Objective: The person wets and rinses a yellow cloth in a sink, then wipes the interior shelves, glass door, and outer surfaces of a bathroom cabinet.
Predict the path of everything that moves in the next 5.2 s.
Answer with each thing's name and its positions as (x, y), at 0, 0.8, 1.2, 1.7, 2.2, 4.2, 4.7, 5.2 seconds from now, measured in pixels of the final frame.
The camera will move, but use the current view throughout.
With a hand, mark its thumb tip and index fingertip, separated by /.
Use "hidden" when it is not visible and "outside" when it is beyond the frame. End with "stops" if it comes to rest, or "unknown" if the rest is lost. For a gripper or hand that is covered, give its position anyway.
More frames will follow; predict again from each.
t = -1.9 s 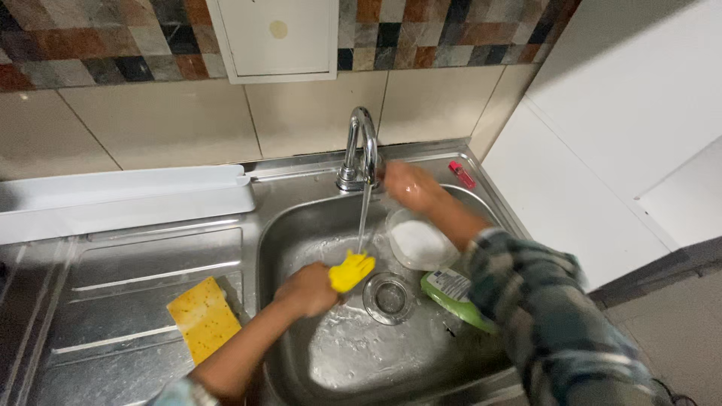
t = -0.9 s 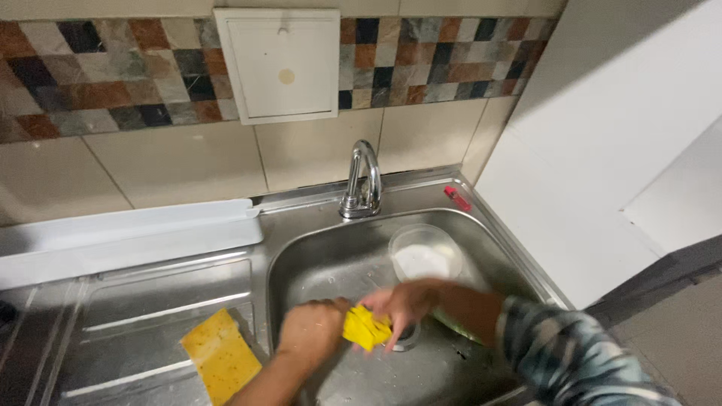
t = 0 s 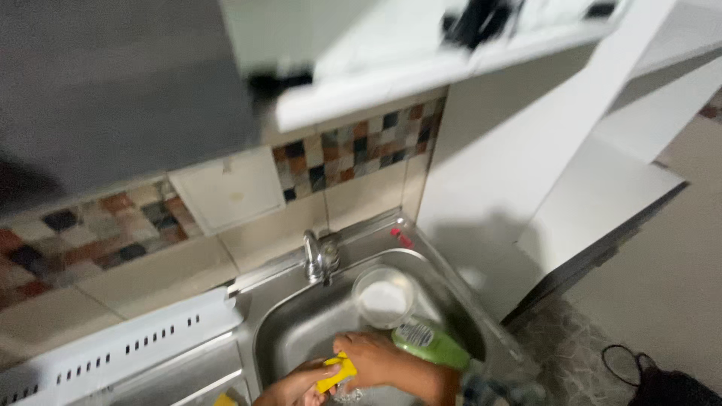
yellow cloth: (337, 371) (374, 323) (378, 293) (375, 173) outside hidden outside outside
left hand: (344, 371)/(344, 375) (338, 291)/(349, 292) (319, 234)/(319, 230) (318, 180)/(260, 246) (328, 9)/outside unknown
right hand: (346, 386)/(341, 353) (459, 296)/(451, 278) (465, 313)/(466, 292) (520, 18)/(501, 23) outside unknown

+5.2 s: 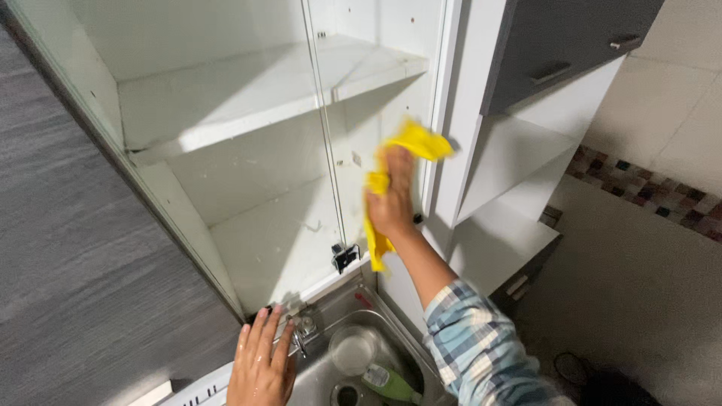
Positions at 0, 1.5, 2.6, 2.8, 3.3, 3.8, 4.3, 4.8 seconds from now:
yellow cloth: (389, 180) (371, 295) (346, 295) (350, 297) (347, 291) (352, 310) (341, 285) (341, 288)
left hand: (294, 355)/(292, 322) (293, 392)/(285, 371) (299, 390)/(293, 371) (298, 392)/(292, 373) (304, 396)/(298, 377) (309, 400)/(304, 380) (309, 402)/(303, 383) (318, 397)/(312, 382)
right hand: (363, 188)/(371, 157) (364, 286)/(373, 282) (343, 268)/(349, 256) (344, 272)/(349, 250) (349, 273)/(358, 248) (353, 286)/(356, 258) (340, 275)/(348, 246) (348, 272)/(337, 253)

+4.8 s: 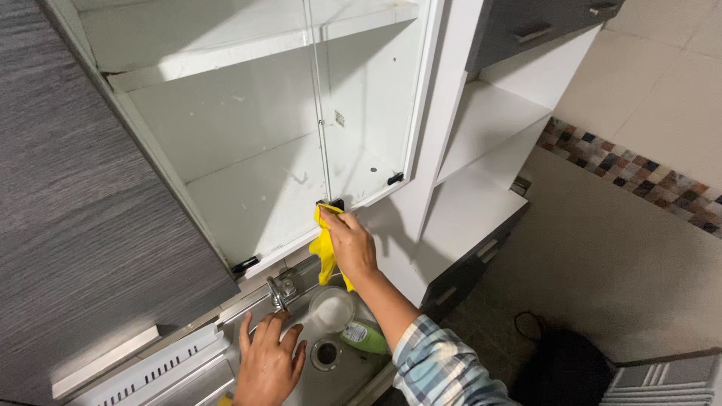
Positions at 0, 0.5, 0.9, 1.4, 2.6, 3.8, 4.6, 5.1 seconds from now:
yellow cloth: (326, 242) (342, 239) (335, 241) (323, 254) (327, 258) (317, 264) (303, 283) (280, 284)
left hand: (305, 343)/(298, 330) (297, 346)/(289, 330) (294, 351)/(286, 335) (298, 351)/(291, 335) (296, 346)/(289, 331) (289, 360)/(281, 345) (291, 358)/(282, 343) (276, 368)/(267, 350)
right hand: (333, 227)/(323, 208) (362, 233)/(330, 209) (343, 237)/(338, 210) (332, 241)/(327, 217) (336, 241)/(342, 210) (324, 242)/(322, 217) (305, 250)/(285, 231) (288, 253)/(272, 253)

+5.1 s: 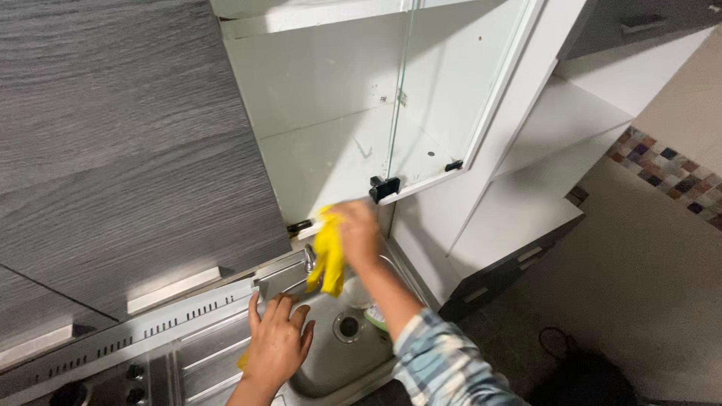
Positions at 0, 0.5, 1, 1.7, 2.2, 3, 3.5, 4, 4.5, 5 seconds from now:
yellow cloth: (327, 250) (308, 220) (319, 206) (380, 130) (372, 117) (308, 48) outside (465, 66) (433, 234) (384, 241)
left hand: (314, 327)/(307, 309) (316, 321)/(311, 305) (317, 321)/(313, 302) (308, 311)/(300, 293) (313, 297)/(308, 285) (302, 242)/(301, 224) unknown
right hand: (338, 222)/(323, 220) (328, 195)/(322, 188) (302, 208)/(288, 186) (362, 104)/(391, 64) (341, 106)/(336, 75) (270, 23)/outside outside (497, 19)/outside (435, 209)/(442, 178) (368, 198)/(379, 205)

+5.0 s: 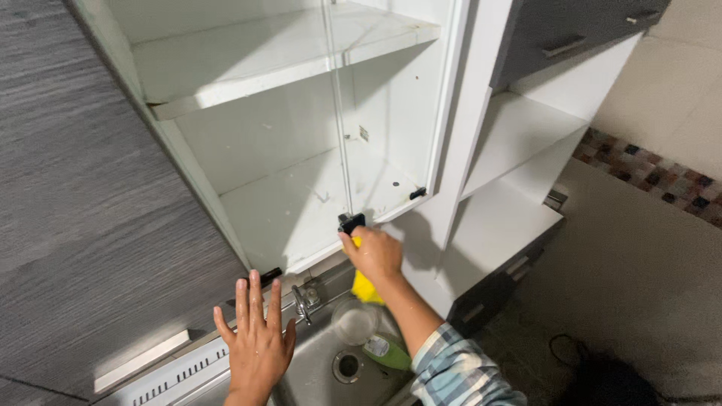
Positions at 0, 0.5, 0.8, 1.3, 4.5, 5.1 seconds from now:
yellow cloth: (362, 276) (375, 295) (369, 320) (245, 335) outside (251, 321)
glass cabinet door: (248, 107) (244, 114) (220, 157) (82, 170) (165, 201) (55, 72)
left hand: (291, 320)/(276, 280) (306, 322)/(295, 282) (343, 334)/(310, 289) (264, 370)/(243, 335) (462, 245)/(441, 195) (359, 238)/(330, 187)
right hand: (339, 235)/(353, 240) (355, 254)/(367, 261) (376, 264)/(372, 261) (240, 325)/(227, 305) unknown

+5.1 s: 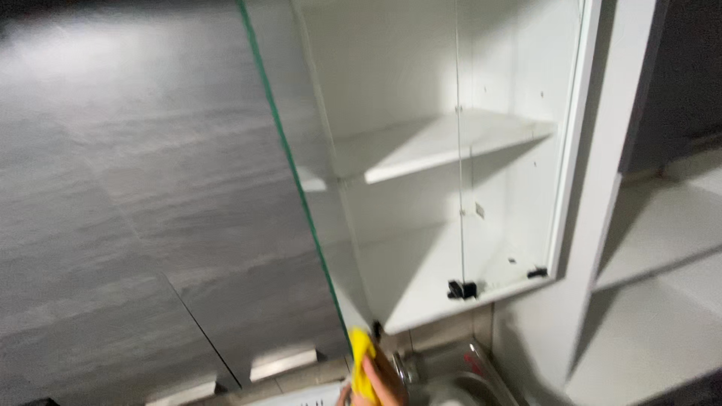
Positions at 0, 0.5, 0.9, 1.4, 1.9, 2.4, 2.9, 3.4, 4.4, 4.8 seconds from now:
yellow cloth: (362, 363) (366, 321) (364, 359) (381, 399) outside (488, 340) (493, 324) (584, 335) (697, 111) (649, 27)
glass cabinet door: (307, 175) (313, 213) (324, 214) (336, 229) (334, 237) (362, 262) (362, 262) (362, 262) hidden hidden
glass cabinet door: (513, 135) (513, 135) (513, 135) (513, 135) (513, 135) (513, 135) (497, 185) (571, 162) (657, 143) (672, 132)
left hand: (465, 309)/(441, 258) outside/(359, 382) outside outside/(363, 373) outside/(354, 389) (475, 401)/(460, 356) (479, 314)/(460, 285) (553, 361)/(558, 343) (655, 351)/(653, 344) (659, 355)/(655, 349)
right hand: (363, 357)/(367, 330) (360, 278)/(358, 247) (366, 336)/(366, 297) (379, 342)/(383, 317) (433, 392)/(420, 364) (491, 324)/(480, 290) (497, 311)/(487, 284) (559, 303)/(591, 272) (662, 135)/(645, 86) outside

